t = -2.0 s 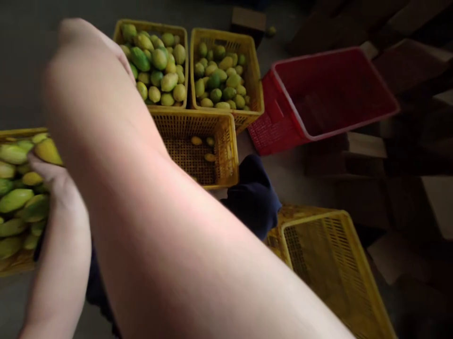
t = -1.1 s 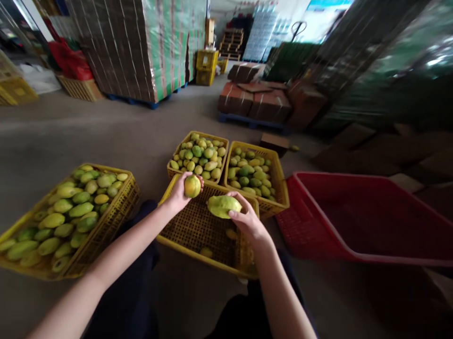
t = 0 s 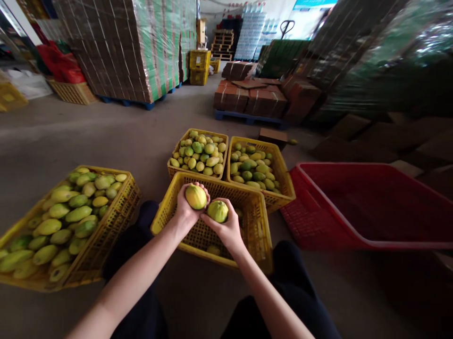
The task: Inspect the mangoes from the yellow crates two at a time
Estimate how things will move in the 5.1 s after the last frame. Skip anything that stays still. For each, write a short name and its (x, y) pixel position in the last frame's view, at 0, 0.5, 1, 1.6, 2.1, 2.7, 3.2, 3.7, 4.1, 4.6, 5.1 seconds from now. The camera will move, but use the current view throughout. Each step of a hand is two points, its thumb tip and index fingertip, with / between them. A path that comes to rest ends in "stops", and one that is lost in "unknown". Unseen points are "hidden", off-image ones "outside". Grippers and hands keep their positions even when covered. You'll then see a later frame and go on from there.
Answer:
yellow mango with a green patch: (195, 197) (212, 198) (215, 203) (201, 201) (208, 213) (210, 213) (207, 209) (209, 204) (210, 206) (209, 201) (214, 197)
long bumpy green mango: (217, 211) (228, 209) (238, 208) (234, 209) (228, 221) (228, 218) (227, 214) (227, 212) (231, 215) (233, 211) (233, 208)
left hand: (194, 183)/(197, 186) (210, 185)/(213, 182) (218, 187)/(220, 195) (195, 183)/(201, 190) (205, 195)/(216, 209) (208, 197)/(216, 209) (203, 192)/(212, 202) (206, 190)/(212, 192) (207, 194)/(212, 196) (205, 193)/(211, 194) (215, 188)/(216, 191)
right hand: (201, 218)/(213, 206) (217, 207)/(224, 202) (221, 211)/(232, 200) (216, 210)/(227, 200) (209, 224)/(223, 208) (214, 215)/(222, 208) (217, 208)/(221, 206) (228, 199)/(227, 197) (231, 201)/(228, 205) (239, 199)/(234, 205) (237, 196)/(234, 200)

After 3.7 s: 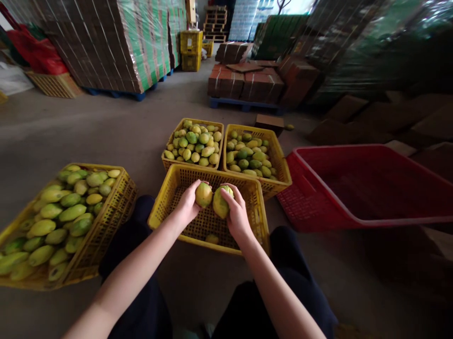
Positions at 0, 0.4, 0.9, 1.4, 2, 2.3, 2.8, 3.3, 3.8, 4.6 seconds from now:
yellow mango with a green patch: (203, 195) (205, 197) (204, 191) (208, 187) (208, 182) (206, 182) (210, 185) (204, 182) stops
long bumpy green mango: (222, 202) (226, 204) (228, 200) (228, 197) (231, 191) (235, 189) (247, 190) (245, 191) (248, 190) (249, 193)
left hand: (200, 180)/(206, 183) (201, 185)/(206, 186) (199, 184)/(206, 185) (209, 178)/(210, 181) (220, 188)/(214, 180) (221, 197)/(204, 168) (222, 199)/(211, 168) (215, 193)/(202, 165) (216, 194)/(195, 164) (216, 194)/(193, 163)
right hand: (222, 189)/(222, 187) (226, 190)/(223, 195) (234, 187)/(230, 194) (232, 185)/(229, 189) (231, 195)/(234, 189) (229, 193)/(231, 186) (226, 200)/(259, 179) stops

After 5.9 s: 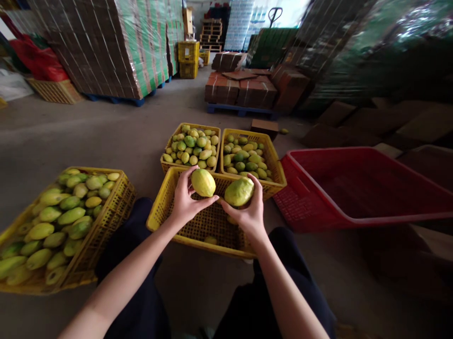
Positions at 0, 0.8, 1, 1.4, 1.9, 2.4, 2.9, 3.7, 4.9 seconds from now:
yellow mango with a green patch: (203, 183) (206, 184) (207, 184) (200, 184) (198, 191) (196, 194) (199, 196) (203, 195) (199, 179)
long bumpy green mango: (239, 192) (234, 188) (236, 189) (238, 190) (232, 198) (234, 204) (238, 205) (238, 204) (222, 184)
left hand: (217, 196)/(199, 167) (217, 198)/(199, 170) (219, 199)/(201, 170) (215, 192)/(201, 172) (192, 175)/(208, 189) (192, 181)/(204, 190) (193, 184)/(207, 189) (198, 184)/(209, 191) (194, 169)/(201, 172)
right hand: (220, 200)/(245, 175) (219, 201)/(242, 173) (221, 202)/(243, 174) (226, 200)/(243, 177) (242, 183)/(229, 190) (242, 194)/(226, 196) (241, 200)/(232, 197) (240, 202)/(235, 196) (228, 179)/(223, 182)

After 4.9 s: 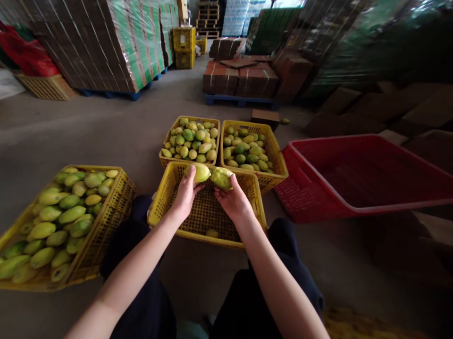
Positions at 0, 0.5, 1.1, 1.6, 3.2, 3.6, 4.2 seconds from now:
yellow mango with a green patch: (198, 173) (197, 179) (190, 185) (195, 186) (204, 121) (201, 125) hidden
long bumpy green mango: (222, 178) (217, 173) (211, 182) (216, 188) hidden hidden (234, 208)
left hand: (193, 164)/(201, 166) (209, 190)/(202, 177) (196, 193)/(192, 175) (191, 177)/(198, 178) (206, 123)/(205, 118) (201, 126)/(200, 124) (193, 218)/(194, 210)
right hand: (228, 173)/(223, 175) (209, 187)/(214, 170) (212, 193)/(208, 170) (218, 192)/(218, 181) unknown

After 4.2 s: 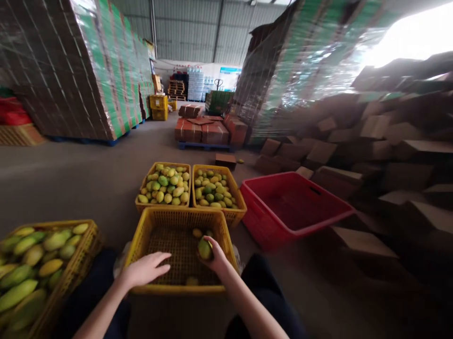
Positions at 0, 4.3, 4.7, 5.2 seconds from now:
pale green-yellow mango: (192, 281) (184, 239) (172, 234) (179, 221)
smooth yellow mango: hidden (219, 218) (198, 227) (199, 228)
left hand: (168, 267)/(169, 257) (196, 235)/(193, 239) (182, 236)/(184, 225) (173, 211)/(181, 215)
right hand: (205, 237)/(207, 242) (223, 211)/(217, 216) (202, 218)/(196, 225) (197, 224)/(199, 220)

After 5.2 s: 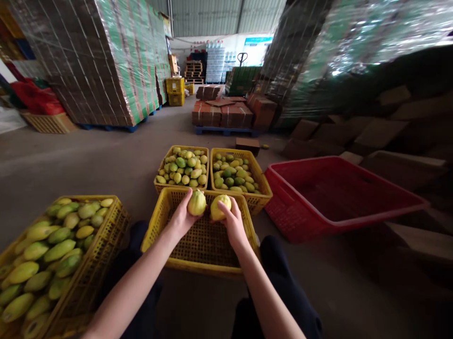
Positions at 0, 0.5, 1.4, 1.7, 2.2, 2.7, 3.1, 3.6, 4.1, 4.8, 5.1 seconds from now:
pale green-yellow mango: (197, 202) (191, 209) (195, 203) (195, 204) (183, 204) (200, 224) (189, 213) (186, 212) (186, 212) (188, 213) (192, 209)
smooth yellow mango: (220, 207) (210, 212) (215, 209) (215, 211) (218, 210) (216, 223) (206, 220) (205, 221) (202, 227) (206, 224) (217, 218)
left hand: (192, 189)/(200, 193) (187, 194)/(197, 201) (184, 197)/(195, 193) (189, 200)/(197, 196) (178, 192)/(183, 192) (193, 206)/(206, 215) (181, 198)/(191, 202) (177, 198)/(181, 197) (174, 193)/(181, 196) (179, 200)/(188, 205) (187, 199)/(194, 201)
right hand: (218, 202)/(220, 199) (200, 219)/(204, 200) (213, 204)/(215, 204) (216, 201)/(210, 210) (219, 202)/(218, 197) (222, 208)/(212, 215) (210, 210)/(200, 210) (199, 213)/(198, 212) (192, 221)/(192, 215) (201, 211)/(204, 213) (218, 201)/(216, 207)

